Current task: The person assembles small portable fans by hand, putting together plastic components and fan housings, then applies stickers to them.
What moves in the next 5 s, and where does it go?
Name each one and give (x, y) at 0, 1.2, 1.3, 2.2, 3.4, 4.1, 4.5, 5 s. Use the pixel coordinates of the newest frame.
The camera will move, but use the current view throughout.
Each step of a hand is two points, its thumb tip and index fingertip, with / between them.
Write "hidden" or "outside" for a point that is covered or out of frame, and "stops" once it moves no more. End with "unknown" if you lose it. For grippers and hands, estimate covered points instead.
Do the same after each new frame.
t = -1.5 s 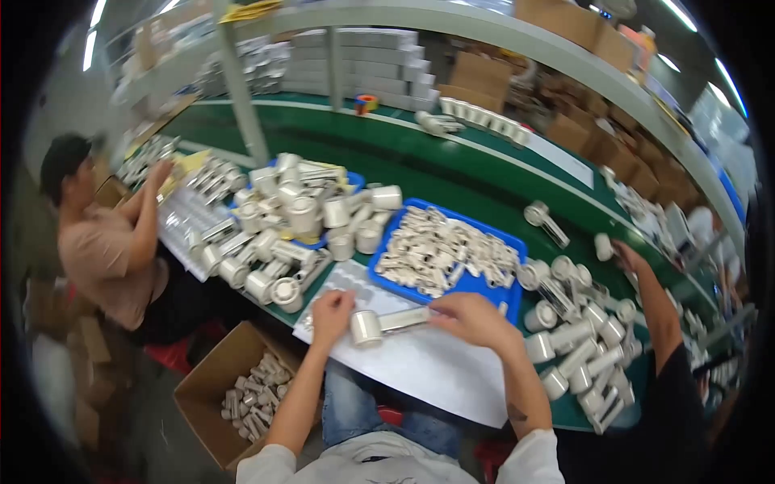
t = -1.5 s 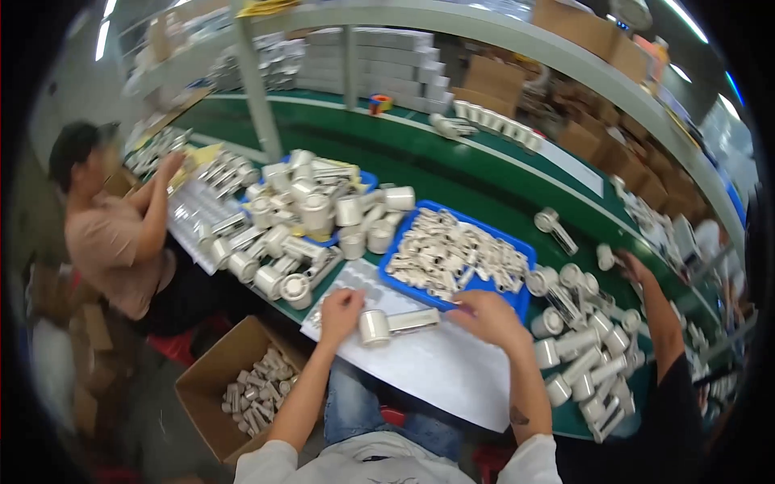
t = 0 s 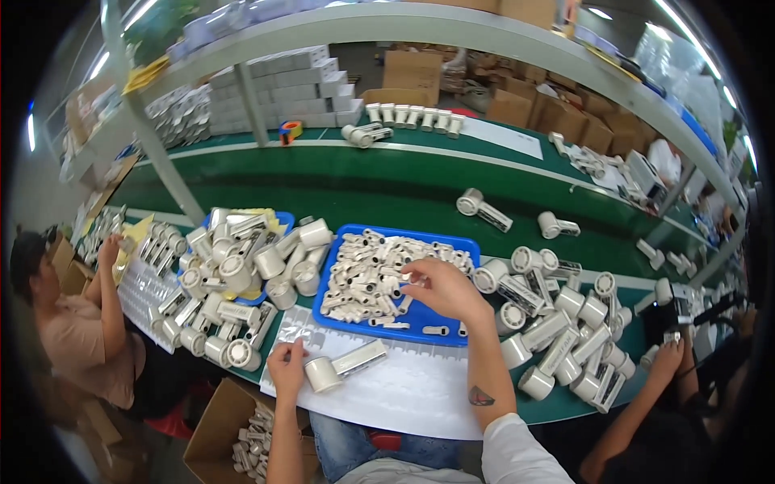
white handheld fan: (343, 365) (343, 365) (343, 365) (343, 365) (347, 360) (356, 374) (338, 377) (322, 381)
small white cover with black dial: (409, 277) (449, 248) (450, 242) (411, 273) (422, 282) (392, 308) (400, 338) (373, 381)
left hand: (299, 341)/(302, 351) (312, 332)/(314, 341) (314, 333)/(316, 343) (287, 335)/(294, 349) (341, 376)/(326, 345) (354, 367)/(346, 352) (346, 372)/(327, 344) (371, 401)/(347, 364)
right hand: (406, 291)/(407, 273) (455, 254)/(451, 223) (457, 254)/(451, 225) (409, 285)/(402, 265) (420, 294)/(412, 271) (406, 310)/(393, 302) (401, 348)/(391, 335) (382, 391)/(363, 378)

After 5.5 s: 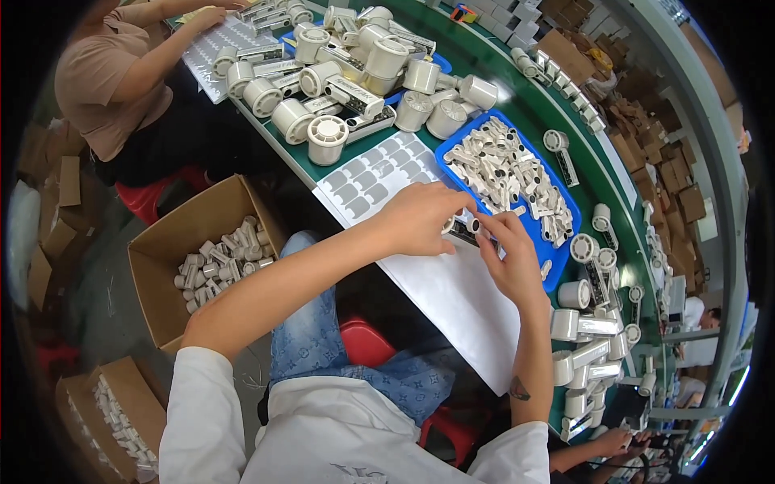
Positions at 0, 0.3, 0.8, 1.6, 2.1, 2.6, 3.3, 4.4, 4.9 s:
white handheld fan: (463, 226) (462, 229) (457, 225) (452, 253) (450, 248) (394, 160) (258, 37) hidden hidden
small white cover with black dial: (481, 230) (468, 230) (461, 225) (453, 262) (448, 258) (402, 163) hidden hidden hidden
white handheld fan: (559, 154) (559, 154) (559, 154) (559, 154) (559, 154) (559, 154) (559, 154) (524, 122) (594, 126)
left hand: (450, 249)/(472, 209) (448, 241)/(458, 218) (443, 240)/(460, 217) (438, 262)/(451, 235) (438, 260)/(452, 230) (390, 185)/(382, 133) (269, 47)/(259, 37) (502, 113)/(520, 113) (559, 109)/(565, 91)
right hand: (482, 240)/(480, 220) (472, 242)/(473, 225) (472, 234)/(470, 225) (448, 273)/(459, 232) (445, 267)/(455, 235) (459, 261)/(478, 220) (449, 267)/(459, 237) (490, 227)/(490, 214) (508, 214)/(510, 204)

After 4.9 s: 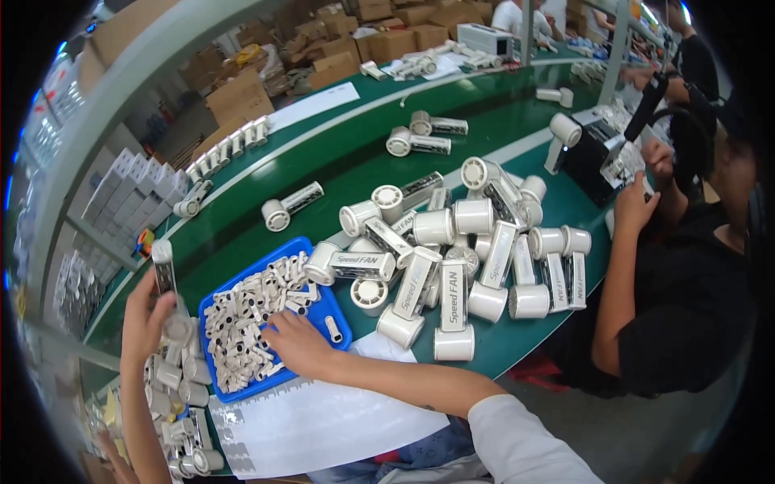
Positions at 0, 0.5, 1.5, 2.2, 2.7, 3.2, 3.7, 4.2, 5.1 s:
white handheld fan: (168, 290) (254, 426) (295, 417) (299, 408) (304, 406) (314, 411) (312, 404) (315, 391) (275, 417)
small white cover with black dial: hidden (311, 271) (296, 401) (295, 410) (298, 412) (312, 421) (311, 416) (317, 401) (265, 422)
left hand: (172, 296)/(163, 269) (260, 422)/(252, 402) (300, 432)/(281, 410) (300, 424)/(285, 411) (298, 424)/(285, 414) (310, 426)/(290, 418) (313, 421)/(289, 412) (320, 411)/(295, 395) (280, 429)/(280, 410)
right hand: (277, 344)/(270, 338) (321, 269)/(313, 260) (306, 405)/(292, 402) (306, 412)/(292, 405) (304, 416)/(291, 402) (324, 424)/(292, 403) (318, 422)/(295, 400) (324, 400)/(297, 387) (276, 418)/(256, 425)

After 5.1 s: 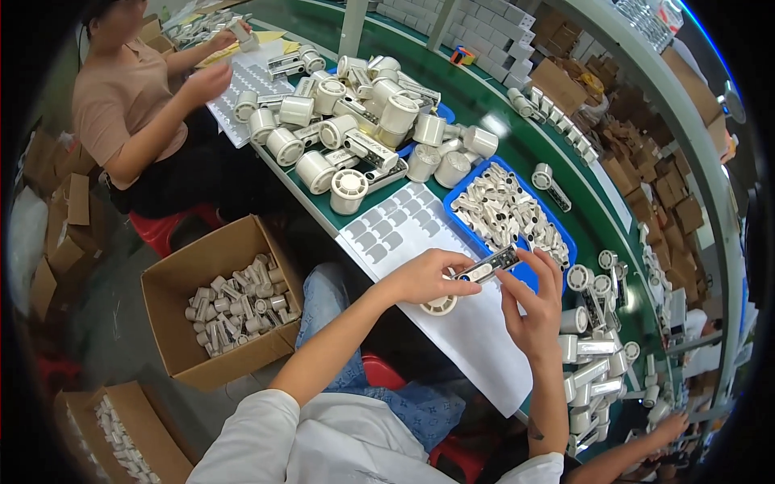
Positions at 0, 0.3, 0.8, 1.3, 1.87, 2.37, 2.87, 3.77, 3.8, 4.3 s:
white handheld fan: (470, 277) (467, 278) (497, 286) (451, 183) (273, 74) (267, 74) hidden hidden hidden hidden
small white cover with black dial: (477, 273) (474, 276) (497, 292) (456, 188) hidden hidden hidden hidden hidden hidden
white handheld fan: (550, 185) (550, 185) (550, 185) (550, 185) (550, 185) (550, 185) (550, 185) (530, 174) (509, 183) (451, 286)
small white cover with black dial: hidden hidden hidden hidden hidden hidden hidden (479, 250) (487, 249) (502, 265)
left hand: (476, 291)/(474, 279) (473, 293)/(474, 272) (481, 306)/(491, 273) (448, 222)/(434, 175) (287, 78)/(270, 70) (268, 79)/(263, 70) (498, 136)/(510, 122) (497, 154)/(497, 132) (481, 161)/(482, 141) (444, 261)/(445, 251)
right hand: (506, 290)/(500, 275) (509, 284)/(512, 257) (492, 299)/(522, 250) (502, 290)/(520, 246) (434, 283)/(442, 253) (426, 281)/(428, 256) (412, 284)/(411, 266) (471, 251)/(471, 245) (477, 253)/(478, 248) (500, 275)/(502, 264)

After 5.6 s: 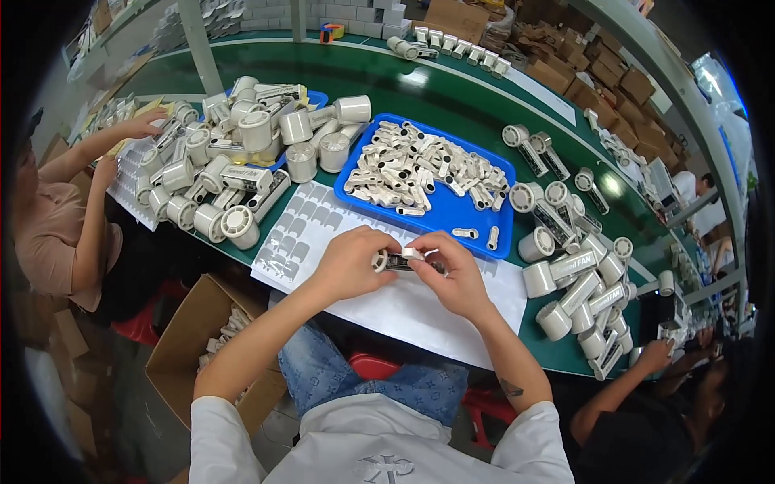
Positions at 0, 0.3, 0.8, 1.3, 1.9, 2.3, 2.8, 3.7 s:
white handheld fan: (397, 261) (400, 262) (407, 261) (407, 261) (381, 264) (377, 262) (375, 262) (175, 148)
small white cover with black dial: (414, 253) (413, 248) (414, 260) (412, 258) (386, 272) (379, 270) (379, 270) (186, 137)
left hand: (390, 279)/(395, 250) (393, 277)/(398, 250) (401, 273)/(403, 246) (400, 272)/(404, 250) (367, 278)/(373, 263) (366, 282)/(364, 253) (379, 278)/(372, 248) (206, 160)/(182, 147)
right hand: (414, 265)/(409, 237) (410, 260)/(410, 241) (418, 269)/(415, 253) (422, 268)/(418, 255) (389, 287)/(391, 248) (386, 291)/(385, 249) (385, 282)/(389, 253) (429, 273)/(428, 232)

